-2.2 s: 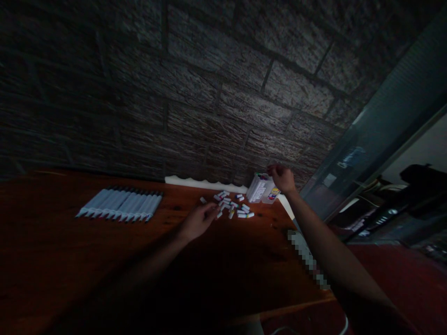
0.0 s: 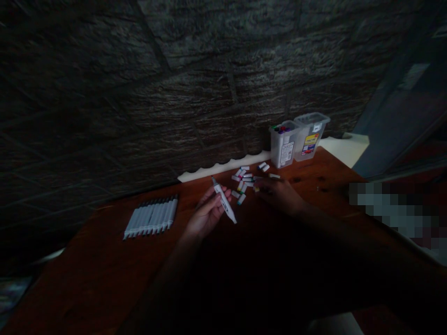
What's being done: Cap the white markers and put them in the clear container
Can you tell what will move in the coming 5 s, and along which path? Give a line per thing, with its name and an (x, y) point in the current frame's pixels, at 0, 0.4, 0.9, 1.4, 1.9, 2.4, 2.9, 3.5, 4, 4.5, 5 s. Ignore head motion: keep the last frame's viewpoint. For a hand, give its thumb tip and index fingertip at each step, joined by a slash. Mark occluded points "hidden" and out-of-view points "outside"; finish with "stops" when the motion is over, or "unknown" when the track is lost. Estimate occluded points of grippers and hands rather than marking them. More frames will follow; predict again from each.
white dual-tip marker: (224, 201) (213, 197) (193, 197) (191, 198) (190, 198) (194, 195) (192, 197) (213, 192) (207, 192) (202, 194) (199, 195)
left hand: (221, 194)/(221, 188) (208, 187)/(210, 185) (180, 183)/(196, 185) (179, 183)/(189, 188) (181, 187)/(185, 191) (186, 185)/(187, 186) (182, 183)/(188, 180) (207, 189)/(208, 178) (202, 184)/(203, 177) (198, 186)/(197, 184) (194, 185)/(196, 182)

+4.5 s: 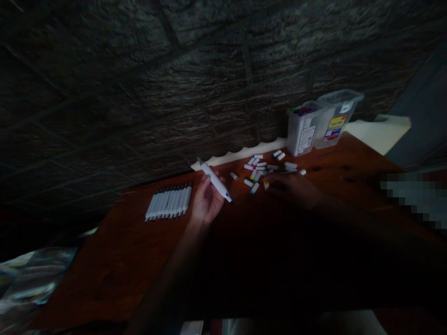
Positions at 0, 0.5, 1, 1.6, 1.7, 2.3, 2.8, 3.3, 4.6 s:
white dual-tip marker: (215, 181) (212, 181) (220, 181) (235, 194) (237, 194) (228, 185) (224, 180) (224, 179) (219, 181)
left hand: (211, 172)/(210, 170) (207, 171)/(208, 168) (217, 173)/(215, 174) (243, 199)/(238, 191) (243, 200)/(239, 190) (233, 182)/(230, 178) (226, 175)/(221, 174) (226, 175)/(221, 174) (217, 172)/(216, 172)
right hand: (270, 188)/(261, 182) (270, 188)/(263, 183) (271, 188)/(263, 183) (272, 185)/(266, 180) (272, 185)/(265, 178) (290, 157)/(285, 154) (286, 171)/(280, 171) (284, 172)/(277, 174) (283, 177)/(278, 173)

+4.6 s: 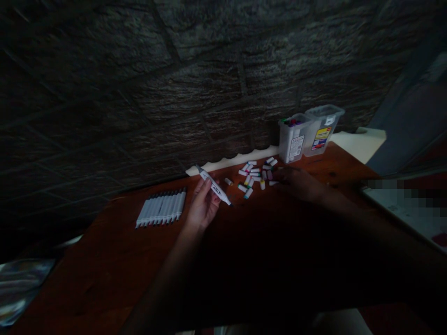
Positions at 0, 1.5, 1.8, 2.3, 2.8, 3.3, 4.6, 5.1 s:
white dual-tip marker: (214, 186) (219, 188) (218, 187) (219, 186) (219, 185) (223, 188) (240, 194) (247, 180)
white marker cap with yellow end: (263, 184) (263, 184) (263, 184) (263, 183) (264, 181) (268, 175) (249, 184) (240, 181)
white marker cap with dark end: (273, 182) (264, 179) (271, 175) hidden hidden hidden hidden hidden
left hand: (213, 178)/(211, 177) (218, 180)/(216, 178) (217, 179)/(214, 178) (217, 181)/(215, 178) (217, 179)/(215, 178) (223, 184)/(221, 180) (242, 194)/(242, 186) (238, 189)/(234, 184)
right hand: (276, 183)/(271, 179) (263, 187)/(262, 179) (273, 180)/(269, 177) (265, 188)/(256, 177) (266, 178)/(258, 173) (269, 176)/(263, 168) (253, 196)/(256, 193) (255, 197)/(263, 189)

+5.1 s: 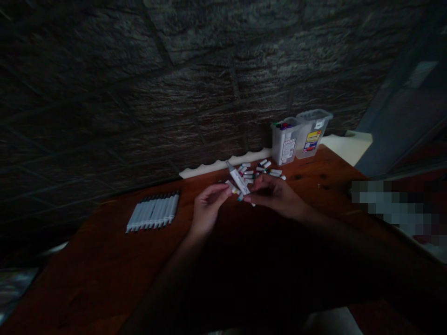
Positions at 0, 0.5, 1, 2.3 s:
white dual-tip marker: (240, 182) (272, 167) (270, 178) (282, 168)
white marker cap with yellow end: (230, 185) (236, 192) stops
left hand: (231, 191)/(228, 187) (240, 198)/(236, 189) (242, 199)/(240, 191) (241, 198)/(241, 191)
right hand: (247, 200)/(255, 192) (255, 180)/(255, 177) (253, 187)/(250, 184) (264, 172)/(263, 165)

